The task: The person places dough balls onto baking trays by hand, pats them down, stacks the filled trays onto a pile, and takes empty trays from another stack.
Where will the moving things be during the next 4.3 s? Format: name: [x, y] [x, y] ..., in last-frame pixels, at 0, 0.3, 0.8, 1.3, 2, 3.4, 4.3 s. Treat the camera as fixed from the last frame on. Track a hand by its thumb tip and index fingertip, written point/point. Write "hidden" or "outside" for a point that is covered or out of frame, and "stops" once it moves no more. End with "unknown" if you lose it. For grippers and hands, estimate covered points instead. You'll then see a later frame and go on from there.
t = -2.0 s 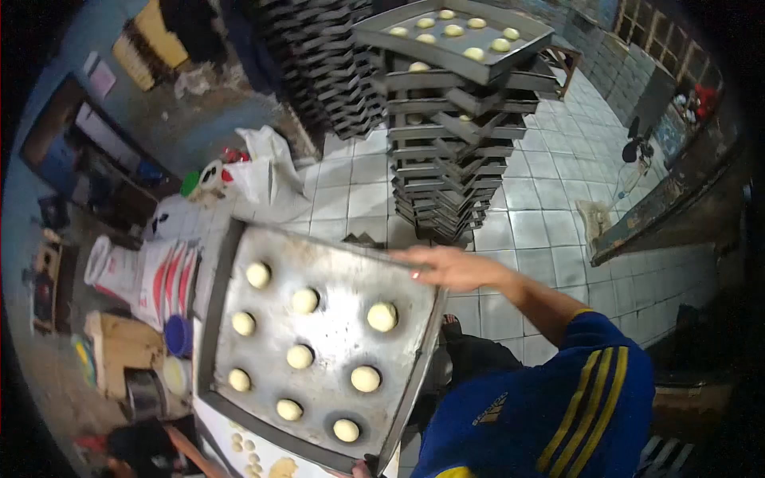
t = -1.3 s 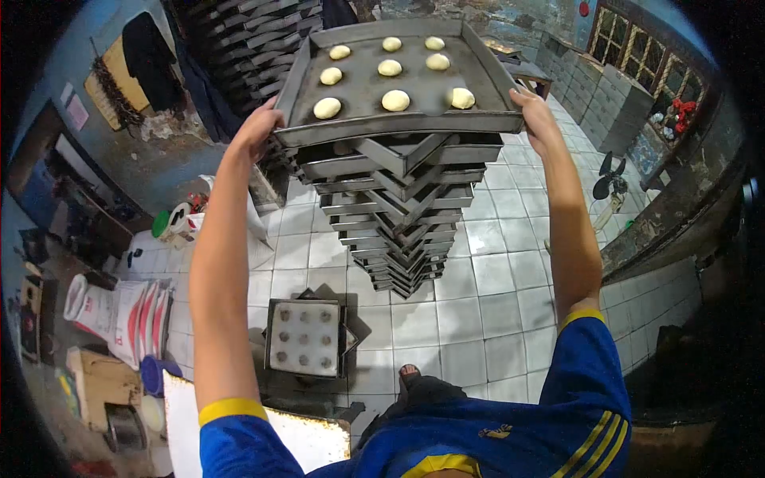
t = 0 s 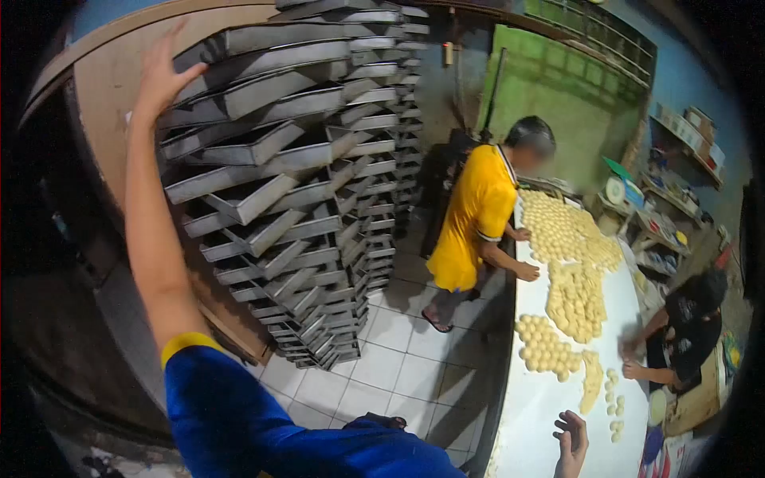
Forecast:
square metal baking tray: [273, 39] [278, 37] outside outside outside hidden [539, 474]
left hand: [188, 56]/[171, 24] [205, 68]/[213, 25] outside [448, 35]/[476, 12] [583, 473]/outside unknown
right hand: [565, 432]/[569, 413] [522, 358]/[521, 344] [533, 379]/[532, 360] [694, 410]/[703, 335] outside unknown

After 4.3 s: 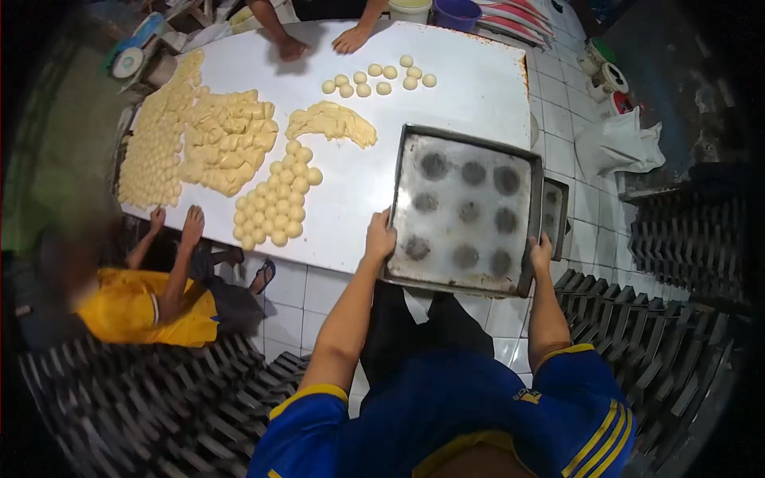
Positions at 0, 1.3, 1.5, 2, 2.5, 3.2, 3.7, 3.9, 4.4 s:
round dough ball: hidden [416, 150] [434, 165] stops
round dough ball: hidden hidden hidden hidden hidden [402, 93] [433, 102] [504, 161] [513, 182]
round dough ball: hidden hidden hidden hidden hidden hidden hidden [523, 191] [510, 219]
left hand: [391, 228]/[390, 206] [417, 155]/[418, 138] [435, 167]/[435, 154] [444, 177]/[444, 151] [447, 174]/[444, 149] [411, 103]/[403, 84] [445, 104]/[440, 92] [498, 161]/[510, 152] [505, 189]/[525, 185]
right hand: [532, 236]/[539, 230] [466, 166]/[472, 157] [474, 177]/[480, 169] [460, 181]/[470, 154] [471, 169]/[476, 151] [411, 84]/[406, 78] [462, 103]/[462, 93] [514, 194]/[522, 186] [503, 228]/[521, 211]

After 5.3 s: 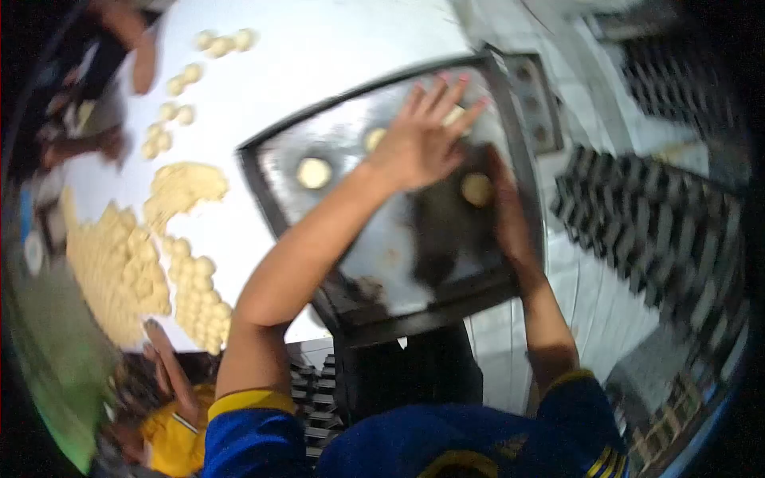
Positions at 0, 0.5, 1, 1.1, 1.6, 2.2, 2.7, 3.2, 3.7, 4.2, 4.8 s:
round dough ball: hidden [180, 118] [171, 132] [188, 173] [337, 231] stops
round dough ball: hidden hidden hidden [305, 85] [412, 205] stops
round dough ball: hidden hidden hidden hidden [149, 149] [149, 149] [149, 149] [149, 149] [147, 147] [331, 296] [359, 290]
round dough ball: hidden hidden hidden hidden [164, 140] [164, 140] [164, 140] [164, 140] [155, 138] [404, 274] [416, 274]
left hand: [457, 147]/[483, 97] [188, 119]/[163, 107] [180, 134]/[168, 121] [197, 182]/[181, 164] [345, 248]/[334, 219] [356, 246]/[324, 208] [320, 243]/[283, 205] [145, 160]/[126, 148] [156, 151]/[143, 145] [335, 310]/[324, 286] [377, 308]/[359, 276]
right hand: [493, 178]/[487, 152] [242, 78]/[250, 46] [227, 48]/[235, 39] [285, 99]/[287, 77] [406, 221]/[401, 191] [396, 228]/[395, 177] [391, 185]/[383, 152] [161, 145]/[162, 122] [158, 152]/[160, 135] [404, 290]/[395, 264] [436, 309]/[406, 279]

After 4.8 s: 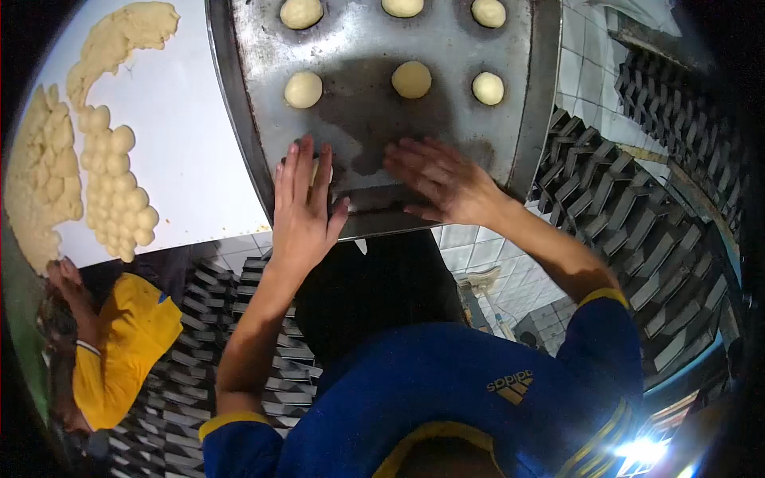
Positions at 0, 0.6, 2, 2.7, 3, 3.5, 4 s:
square metal baking tray: [388, 96] [388, 96] [388, 96] [388, 96] [388, 96] [388, 96] [382, 78]
round dough ball: hidden hidden hidden [456, 151] [451, 140] [452, 141] [446, 133]
left hand: [338, 198]/[326, 151] [347, 214]/[323, 163] [199, 132]/[184, 107] [227, 128]/[213, 101] [226, 132]/[211, 105] [228, 133]/[212, 104] [273, 214]/[244, 171]
right hand: [412, 211]/[389, 164] [424, 191]/[401, 136] unknown

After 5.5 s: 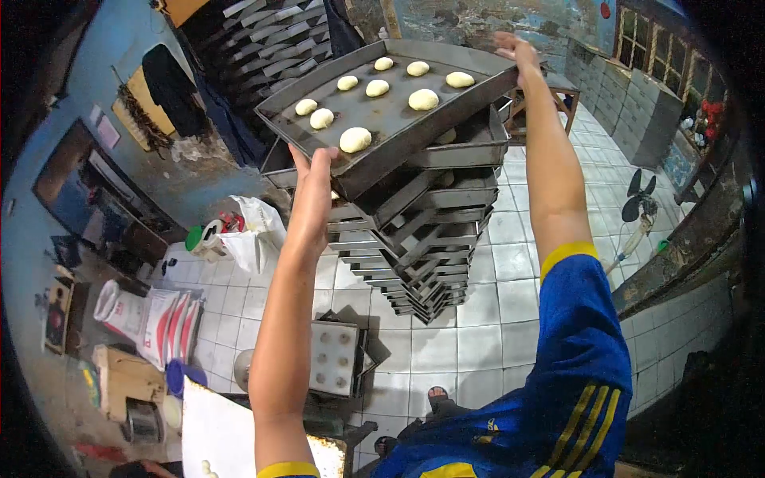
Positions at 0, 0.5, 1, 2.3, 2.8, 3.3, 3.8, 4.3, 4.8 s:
square metal baking tray: [385, 105] [399, 94] hidden hidden hidden hidden hidden hidden hidden
square metal baking tray: hidden hidden hidden hidden hidden hidden [312, 471] [276, 457] [279, 465]
round dough ball: [306, 106] [323, 97] hidden hidden hidden hidden hidden hidden hidden
round dough ball: [417, 68] [433, 63] hidden hidden hidden hidden hidden hidden hidden
round dough ball: [322, 118] [350, 104] hidden hidden hidden hidden hidden hidden hidden
round dough ball: [378, 87] [399, 78] hidden hidden hidden hidden hidden hidden hidden
round dough ball: [355, 140] [402, 121] hidden hidden hidden hidden hidden hidden hidden
round dough ball: [423, 99] [455, 88] hidden hidden hidden hidden hidden hidden hidden
round dough ball: [459, 80] [483, 73] hidden hidden hidden hidden hidden hidden hidden
left hand: [330, 148]/[300, 133] [352, 433]/[340, 428] outside unknown
right hand: [509, 38]/[497, 31] [506, 308]/[507, 305] [336, 409]/[346, 409] outside outside unknown

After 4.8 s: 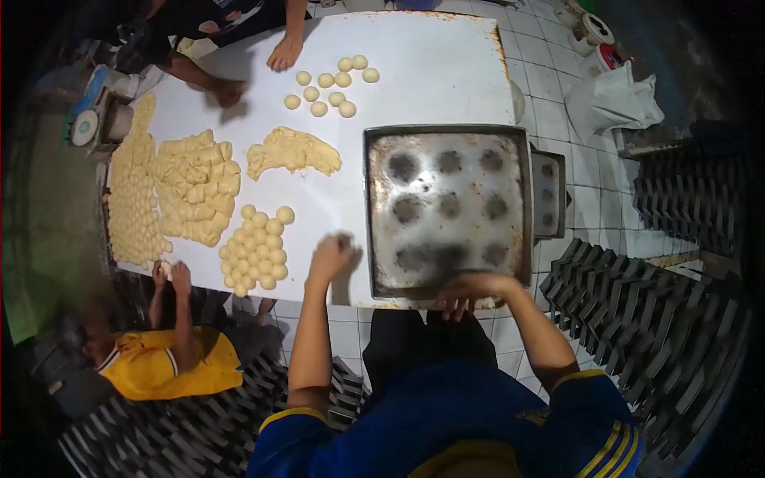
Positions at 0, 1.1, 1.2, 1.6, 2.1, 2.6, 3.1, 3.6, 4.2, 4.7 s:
round dough ball: hidden [394, 149] [399, 158] stops
round dough ball: hidden [320, 108] [320, 108] [320, 108] [320, 108] [320, 108] [322, 106] [388, 180] [407, 206] [408, 207]
round dough ball: hidden [371, 76] [371, 76] [371, 76] [371, 76] [371, 76] [366, 75] [451, 178] hidden hidden
left hand: [354, 249]/[350, 237] [394, 155]/[397, 136] [400, 166]/[402, 148] [406, 176]/[408, 149] [414, 168]/[399, 140] [355, 128]/[345, 106] [322, 111]/[323, 99] [385, 191]/[389, 167] [413, 223]/[411, 189] [415, 221]/[407, 191]
right hand: [440, 296]/[436, 305] [456, 160]/[460, 145] [460, 171]/[463, 156] [447, 173]/[450, 146] [455, 149]/[453, 134] [405, 112]/[407, 112] [364, 78]/[369, 63] [449, 185]/[450, 167] [438, 222]/[440, 189] [439, 218]/[443, 189]

